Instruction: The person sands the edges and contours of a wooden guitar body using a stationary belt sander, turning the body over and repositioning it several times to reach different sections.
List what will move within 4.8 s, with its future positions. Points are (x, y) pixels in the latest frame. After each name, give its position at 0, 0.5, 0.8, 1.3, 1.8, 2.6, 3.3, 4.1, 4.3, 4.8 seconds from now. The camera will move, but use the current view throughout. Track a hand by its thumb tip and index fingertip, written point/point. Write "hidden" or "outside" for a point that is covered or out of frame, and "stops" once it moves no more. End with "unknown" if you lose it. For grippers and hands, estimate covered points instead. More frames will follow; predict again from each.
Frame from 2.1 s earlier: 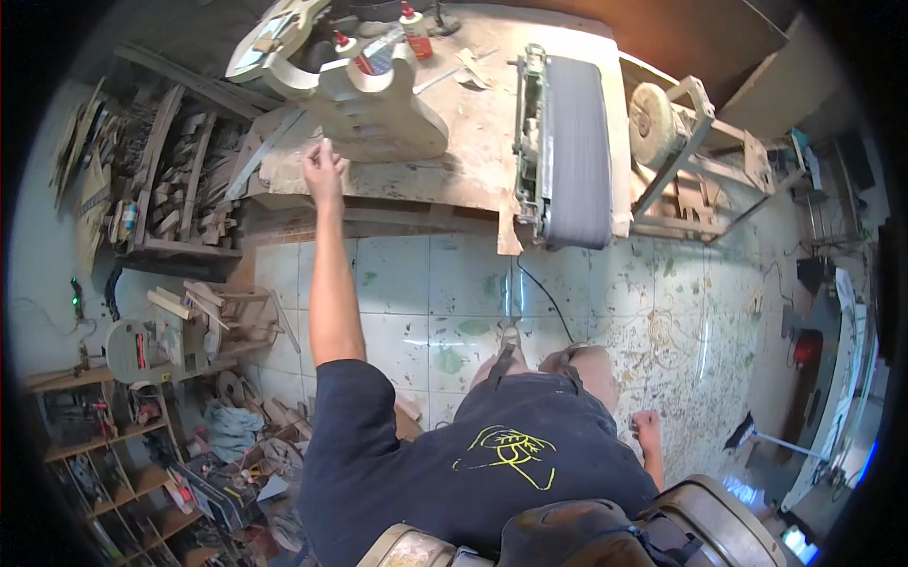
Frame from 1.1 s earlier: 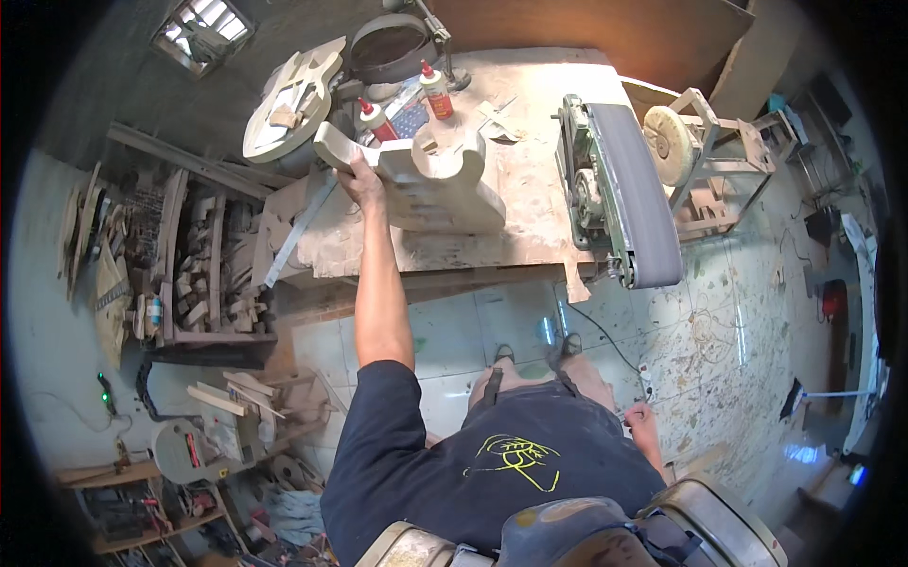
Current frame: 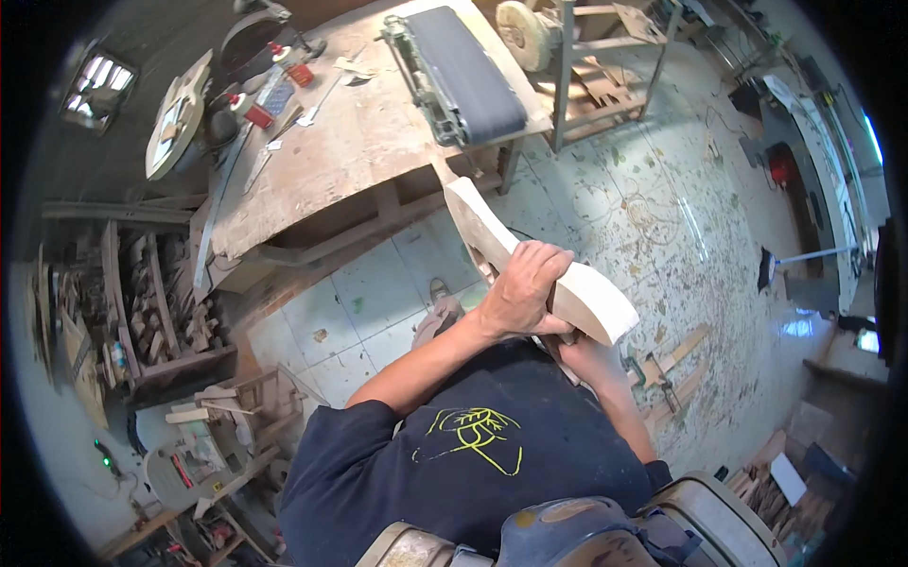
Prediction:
wooden guitar body with routed cavities: (528, 275) (549, 270) (553, 263) (554, 246) (543, 239) (547, 245) (535, 262) (553, 233) (556, 226) (581, 241)
left hand: (572, 325)/(572, 256) (463, 219)/(474, 233) (488, 186)/(505, 203) (489, 182)/(505, 192) (492, 174)/(506, 184) (506, 202)/(520, 216) (512, 236)/(526, 250) (506, 201)/(517, 212) (507, 190)/(519, 200) (503, 187)/(523, 204)
right hand: (551, 328)/(556, 302) (569, 315)/(571, 293) (556, 286)/(565, 262) (548, 232)/(556, 214) (531, 221)/(536, 198) (535, 233)/(552, 236) (531, 240)/(547, 217) (535, 227)/(554, 216) (538, 216)/(558, 202) (566, 233)/(586, 212)

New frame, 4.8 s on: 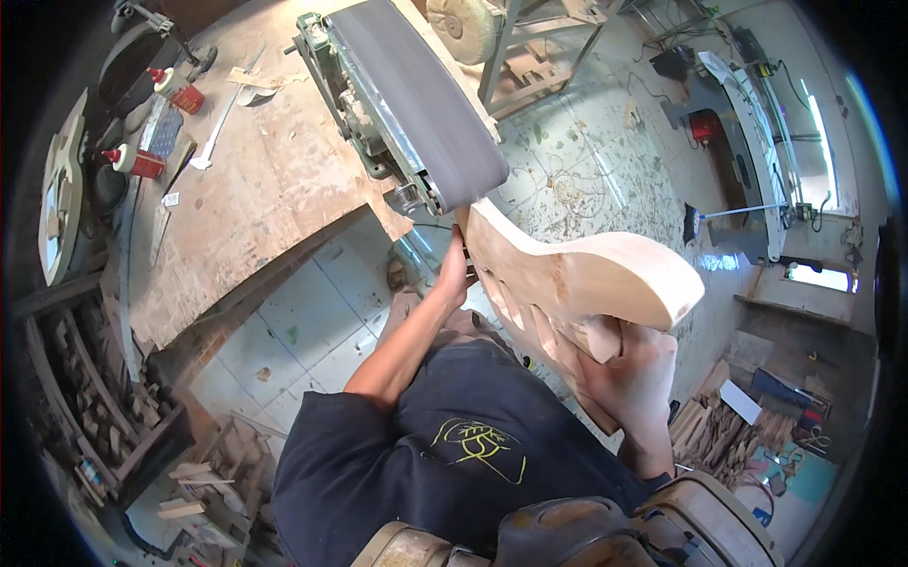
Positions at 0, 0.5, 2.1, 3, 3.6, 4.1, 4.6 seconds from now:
wooden guitar body with routed cavities: (556, 293) (532, 272) (484, 281) (544, 305) (664, 234) (612, 40) outside
left hand: (454, 224)/(470, 230) (444, 211)/(459, 216) (449, 265)/(473, 275) (406, 264)/(427, 252) (525, 145)/(531, 116) outside outside
right hand: (576, 343)/(595, 317) (545, 304)/(568, 274) (502, 271)/(506, 251) (600, 324)/(610, 311) (809, 310)/(803, 260) (566, 163)/(612, 119) (462, 122)/(508, 93)

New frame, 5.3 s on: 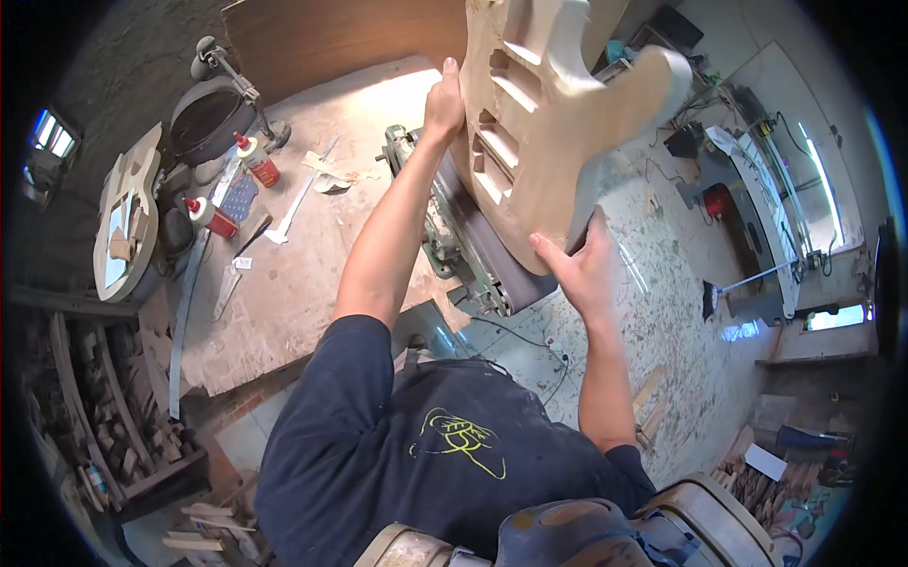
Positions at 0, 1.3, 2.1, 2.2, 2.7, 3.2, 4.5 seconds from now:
wooden guitar body with routed cavities: (539, 128) (526, 107) (511, 109) (511, 107) (556, 135) (582, 152) (531, 133)
left hand: (445, 62)/(471, 88) (444, 95)/(469, 112) (427, 87)/(462, 96) (425, 79)/(459, 91) (469, 50)/(492, 73) (540, 35)/(531, 52) (446, 81)/(483, 89)
right hand: (537, 237)/(566, 206) (566, 116)/(585, 107) (540, 103)/(561, 97) (549, 122)/(571, 109) (550, 235)/(579, 205) (522, 236)/(538, 218) (572, 163)/(599, 154)

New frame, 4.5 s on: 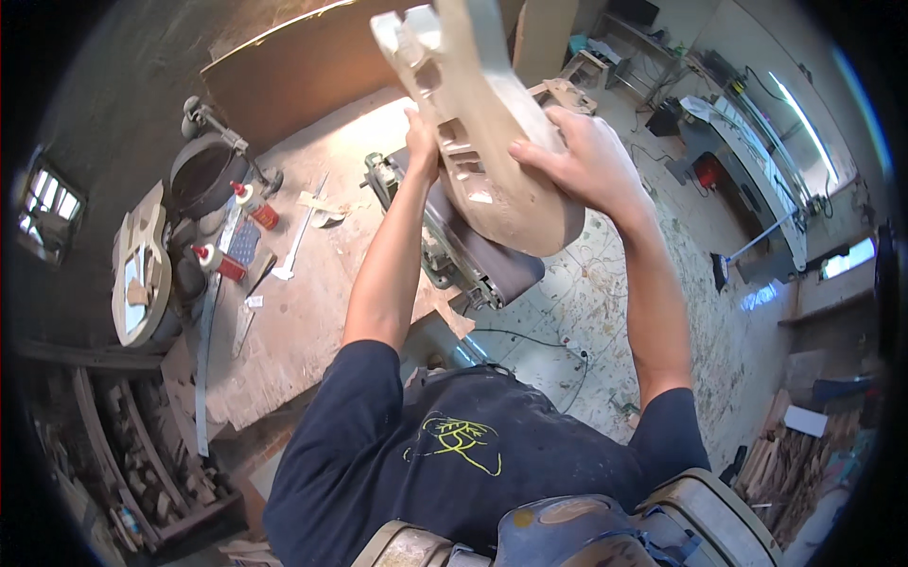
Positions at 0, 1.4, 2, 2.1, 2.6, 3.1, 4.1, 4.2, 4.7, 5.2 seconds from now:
wooden guitar body with routed cavities: (490, 135) (690, 286) (585, 374) (575, 374) (563, 348) (554, 346) (537, 344) (532, 343) (576, 368) (568, 352)
left hand: (410, 105)/(446, 106) (616, 229)/(599, 216) (539, 344)/(538, 337) (530, 339)/(530, 333) (511, 316)/(510, 311) (508, 323)/(511, 321) (500, 327)/(512, 329) (498, 331)/(511, 334) (524, 337)/(521, 334) (514, 318)/(513, 313)
right hand: (518, 148)/(547, 137) (698, 358)/(732, 343) (606, 428)/(634, 404) (597, 425)/(626, 397) (584, 384)/(609, 352) (576, 368)/(595, 337) (538, 340)/(555, 316) (533, 336)/(549, 311) (602, 418)/(622, 387) (593, 396)/(616, 359)

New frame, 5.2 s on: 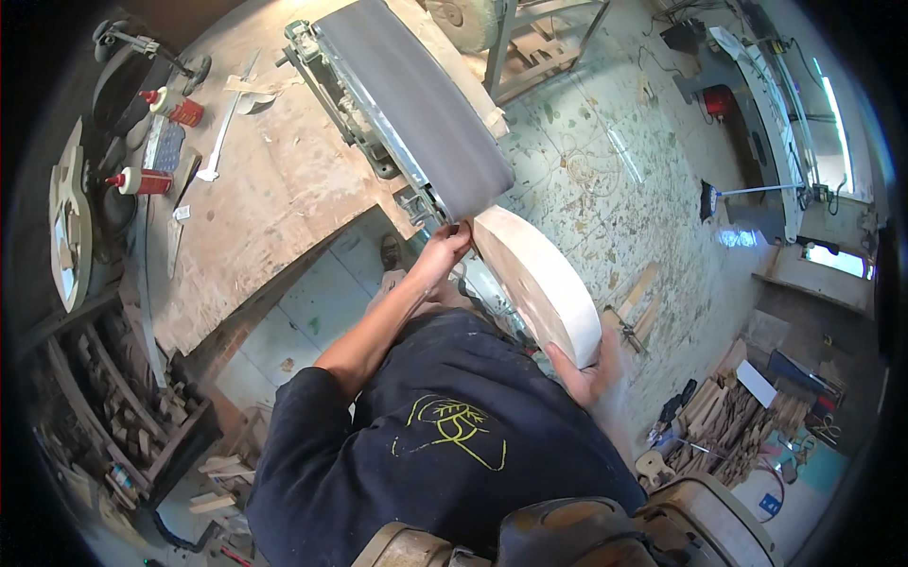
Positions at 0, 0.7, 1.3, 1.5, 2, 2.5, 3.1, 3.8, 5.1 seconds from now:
wooden guitar body with routed cavities: (531, 281) (513, 262) (507, 255) (500, 250) (572, 286) (679, 252) (688, 208) (690, 275) (602, 182)
left hand: (470, 223)/(470, 213) (461, 221)/(468, 218) (462, 222)/(474, 227) (458, 223)/(471, 228) (507, 289)/(491, 256) (653, 168)/(644, 148) (448, 32)/(504, 46) (413, 178)/(414, 202) (410, 206)/(414, 241)
right hand: (551, 349)/(587, 311) (526, 306)/(556, 270) (513, 287)/(540, 254) (500, 266)/(524, 237) (614, 327)/(632, 295) (707, 369)/(716, 355) (548, 284)/(558, 257) (559, 346)/(574, 317) (524, 283)/(531, 261)

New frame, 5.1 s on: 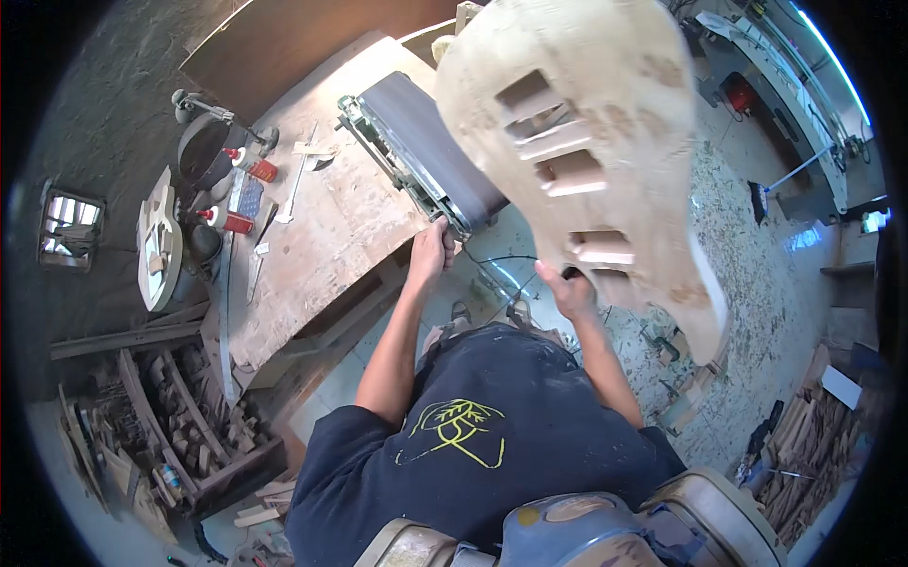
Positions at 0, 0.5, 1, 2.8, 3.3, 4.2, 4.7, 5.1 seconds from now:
wooden guitar body with routed cavities: (589, 163) (552, 165) (542, 169) (499, 107) (467, 93) (459, 71) (466, 70) (616, 47)
left hand: (439, 218)/(445, 247) (417, 189)/(414, 210) (433, 40)/(452, 45) (414, 16)/(428, 24) (386, 31)/(424, 43) (382, 56)/(427, 68) (354, 23)/(378, 40) outside
right hand: (541, 269)/(548, 251) (517, 258)/(531, 231) (505, 244)/(528, 216) (616, 257)/(602, 186) (541, 97)/(567, 72) outside (653, 126)/(671, 89) (731, 221)/(754, 164)

